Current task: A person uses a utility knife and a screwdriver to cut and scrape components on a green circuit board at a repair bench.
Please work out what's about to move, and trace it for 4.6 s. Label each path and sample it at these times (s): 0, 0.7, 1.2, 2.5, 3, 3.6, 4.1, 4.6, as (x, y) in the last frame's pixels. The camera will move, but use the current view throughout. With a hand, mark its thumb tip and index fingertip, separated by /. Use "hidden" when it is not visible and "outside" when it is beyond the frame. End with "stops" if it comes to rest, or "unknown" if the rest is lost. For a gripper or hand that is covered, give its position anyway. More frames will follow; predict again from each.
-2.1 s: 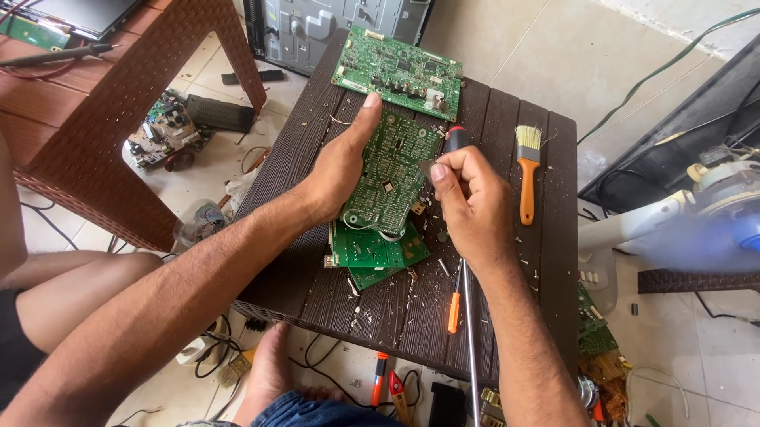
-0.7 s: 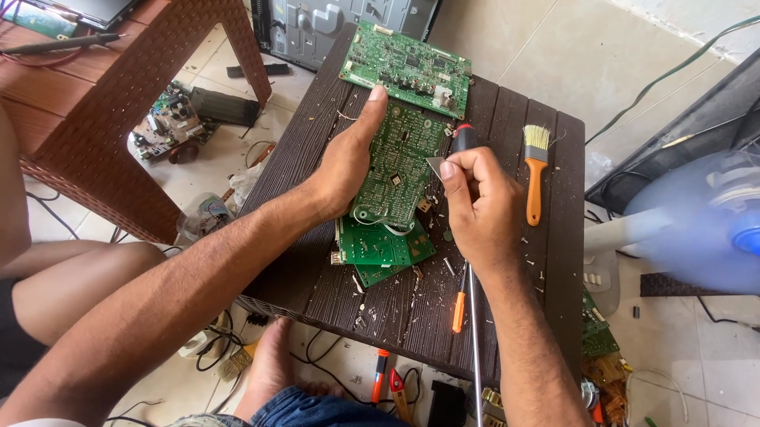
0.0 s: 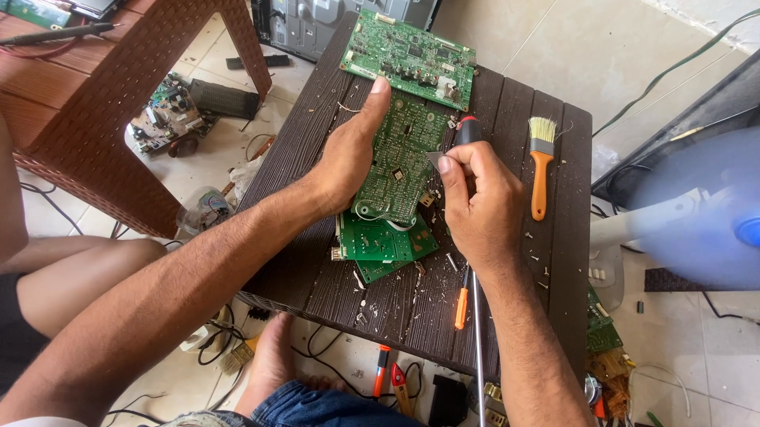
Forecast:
flat metal utility knife blade: (436, 160) (432, 168) (429, 170) stops
right hand: (449, 158)/(449, 166) (439, 166)/(443, 177) (436, 169)/(437, 180) (436, 170)/(438, 180) (435, 172)/(440, 185) (437, 168)/(441, 182) (432, 174)/(435, 186) (433, 175)/(438, 186)

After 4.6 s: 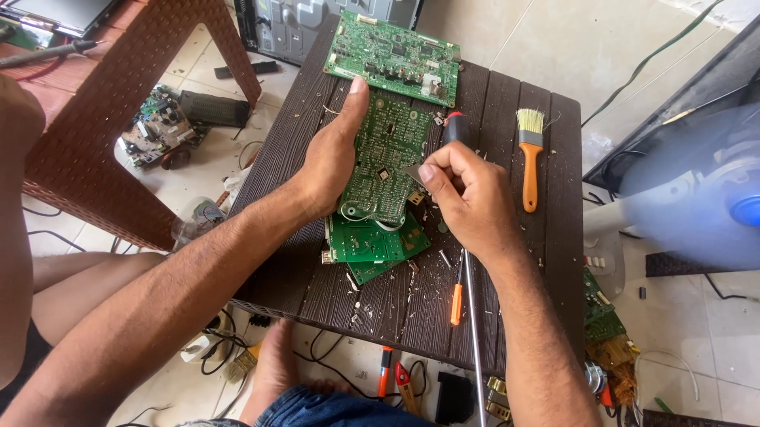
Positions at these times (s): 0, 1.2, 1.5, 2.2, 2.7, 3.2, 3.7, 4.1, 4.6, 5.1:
green circuit board with white wire: (386, 163) (377, 160) (379, 163) (370, 148) (384, 139) (396, 140) (401, 143) (389, 148) (410, 153) (410, 166)
flat metal utility knife blade: (417, 172) (469, 128) (475, 140) (510, 110) (517, 113) (514, 123) (514, 127) (515, 127) (508, 128) (507, 126)
left hand: (353, 94)/(360, 85) (357, 84)/(358, 90) (359, 93)/(362, 97) (338, 61)/(371, 90) (361, 84)/(377, 76) (365, 123)/(382, 93) (385, 116)/(392, 101) (375, 108)/(389, 81) (385, 108)/(399, 80) (390, 113)/(402, 90)
right hand: (421, 172)/(427, 183) (495, 141)/(491, 115) (492, 143)/(498, 123) (509, 121)/(509, 120) (512, 123)/(511, 124) (505, 125)/(508, 125) (500, 130)/(506, 127) (501, 132)/(507, 128) (497, 131)/(503, 129) (494, 131)/(497, 132)

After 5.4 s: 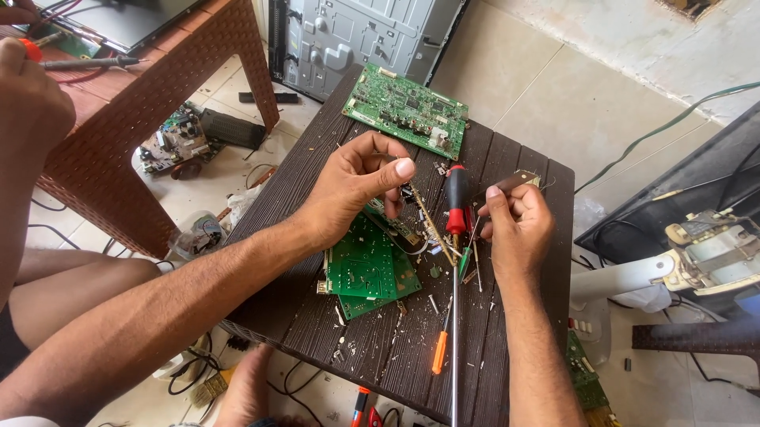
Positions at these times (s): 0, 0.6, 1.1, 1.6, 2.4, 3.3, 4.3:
green circuit board with white wire: (432, 225) (428, 218) (409, 208) (396, 213) (395, 216) stops
left hand: (407, 165)/(405, 156) (404, 156)/(403, 157) (392, 157)/(419, 146) (391, 152)/(421, 160) (390, 149)/(419, 162) (385, 137)/(420, 155) (382, 144)/(419, 159)

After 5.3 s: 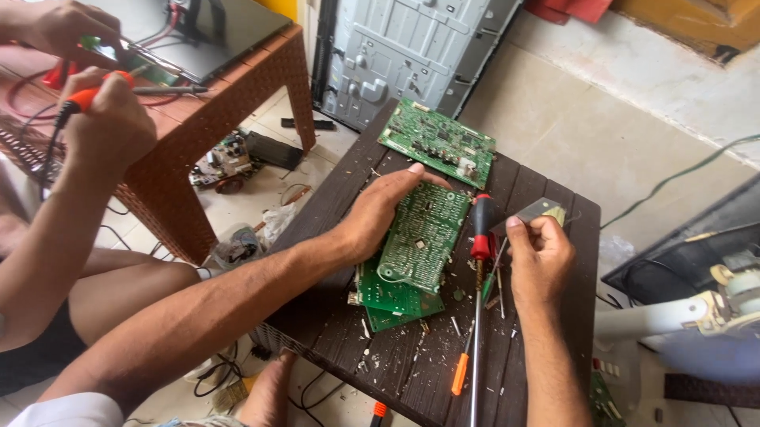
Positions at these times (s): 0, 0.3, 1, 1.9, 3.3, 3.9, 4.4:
green circuit board with white wire: (423, 236) (419, 238) (419, 238) (422, 238) (424, 248) (432, 263) (440, 254)
flat metal utility knife blade: (525, 217) (525, 218) (525, 216) (525, 217) (541, 219) (506, 235) (537, 221)
left hand: (420, 170)/(450, 187) (417, 169)/(449, 189) (421, 169)/(457, 190) (432, 189)/(452, 192) (425, 182)/(461, 207) (436, 202)/(464, 223) (447, 222)/(460, 210)
right hand: (513, 221)/(516, 230) (514, 221)/(516, 231) (514, 221)/(516, 231) (514, 221)/(515, 232) (523, 221)/(525, 224) (503, 240)/(492, 241) (534, 232)/(526, 217)

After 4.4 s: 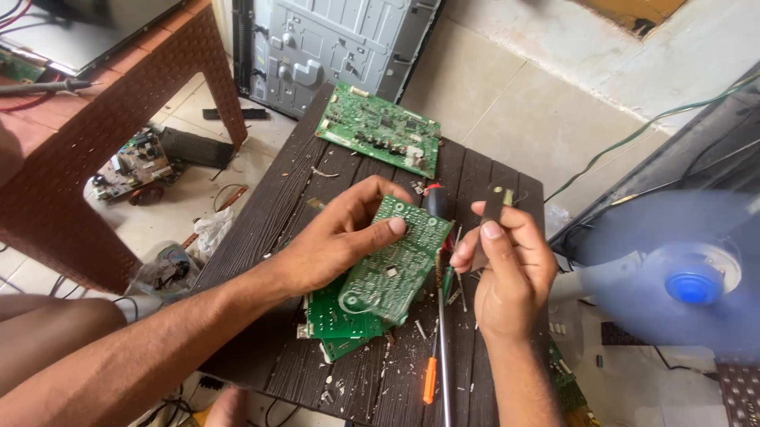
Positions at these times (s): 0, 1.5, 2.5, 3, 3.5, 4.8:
green circuit board with white wire: (395, 260) (373, 268) (392, 271) (408, 264) (410, 257) (409, 257)
flat metal utility knife blade: (492, 213) (474, 220) (483, 222) (452, 218) (439, 221) (438, 227)
left hand: (400, 224)/(412, 209) (385, 213)/(391, 238) (395, 246)/(399, 235) (405, 250)/(417, 225) (408, 239)/(418, 210) (395, 241)/(397, 227)
right hand: (490, 226)/(481, 209) (495, 217)/(479, 210) (490, 220)/(488, 195) (463, 233)/(454, 213) (456, 233)/(448, 207) (450, 240)/(446, 213)

